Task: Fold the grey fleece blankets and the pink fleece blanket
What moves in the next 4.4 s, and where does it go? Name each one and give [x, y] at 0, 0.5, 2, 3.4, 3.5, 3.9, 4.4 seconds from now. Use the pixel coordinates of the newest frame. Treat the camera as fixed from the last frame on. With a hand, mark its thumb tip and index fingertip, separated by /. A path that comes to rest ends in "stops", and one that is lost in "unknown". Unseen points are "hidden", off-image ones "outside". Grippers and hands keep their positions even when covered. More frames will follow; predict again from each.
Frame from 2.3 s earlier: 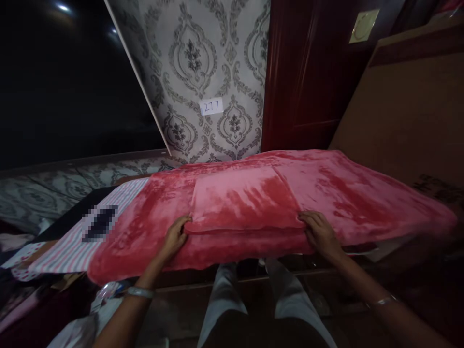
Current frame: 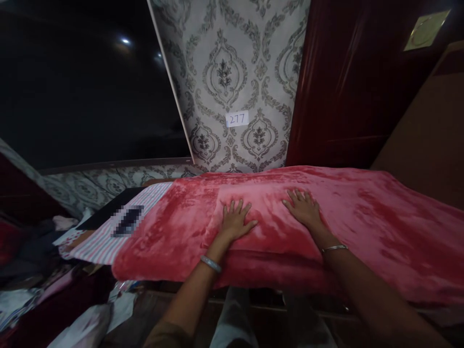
folded pink fleece blanket: [268, 220] [268, 220] [268, 220] [261, 236] stops
left hand: [257, 221]/[250, 204] [239, 209]/[234, 198] [222, 247]/[225, 226] unknown
right hand: [284, 200]/[288, 191] [287, 198]/[289, 191] [323, 261]/[317, 235] [299, 196]/[301, 201] [296, 192]/[298, 193] [258, 208]/[257, 198] [259, 207]/[258, 198]

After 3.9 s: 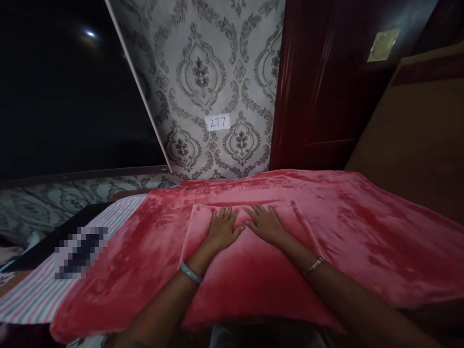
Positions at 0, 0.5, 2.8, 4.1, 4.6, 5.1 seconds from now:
folded pink fleece blanket: [250, 256] [250, 256] [251, 255] [287, 241] [339, 233] [276, 239]
left hand: [243, 226]/[239, 210] [241, 225]/[237, 210] [184, 250]/[180, 253] unknown
right hand: [245, 221]/[243, 208] [246, 220]/[244, 208] [327, 257]/[324, 258] outside outside [343, 267]/[352, 243]

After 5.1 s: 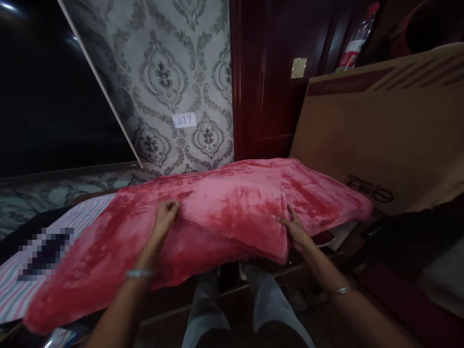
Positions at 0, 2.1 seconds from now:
folded pink fleece blanket: [236, 211] [344, 232]
right hand: [274, 216]/[284, 204] outside/[463, 163]

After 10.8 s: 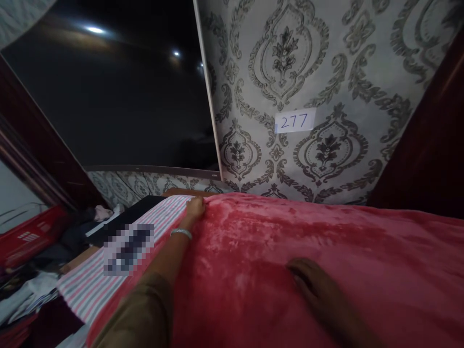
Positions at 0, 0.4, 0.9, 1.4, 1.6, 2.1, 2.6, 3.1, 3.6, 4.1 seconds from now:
large pink fleece blanket: [334, 271] [329, 282] [336, 284] [336, 275] [337, 271] [311, 267] stops
left hand: [204, 203]/[205, 201] [222, 247]/[222, 250] [219, 220]/[216, 222] unknown
right hand: [298, 275]/[287, 267] [297, 275]/[287, 268] [297, 275]/[286, 268] [299, 277]/[286, 268] [298, 277]/[286, 268] [298, 275]/[284, 268] [286, 280]/[278, 257] outside outside outside

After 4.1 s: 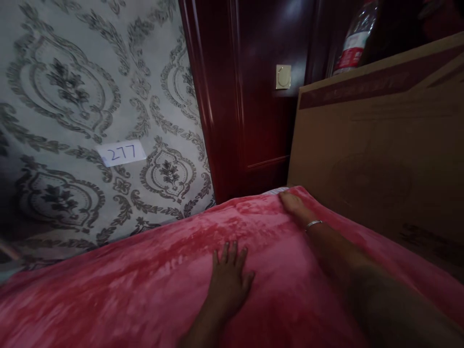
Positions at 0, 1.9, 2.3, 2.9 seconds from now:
large pink fleece blanket: [210, 280] [207, 294] [206, 278] [207, 279]
right hand: [284, 196]/[279, 195] [298, 177]/[293, 176] [288, 175]/[286, 172] [261, 200]/[259, 197]

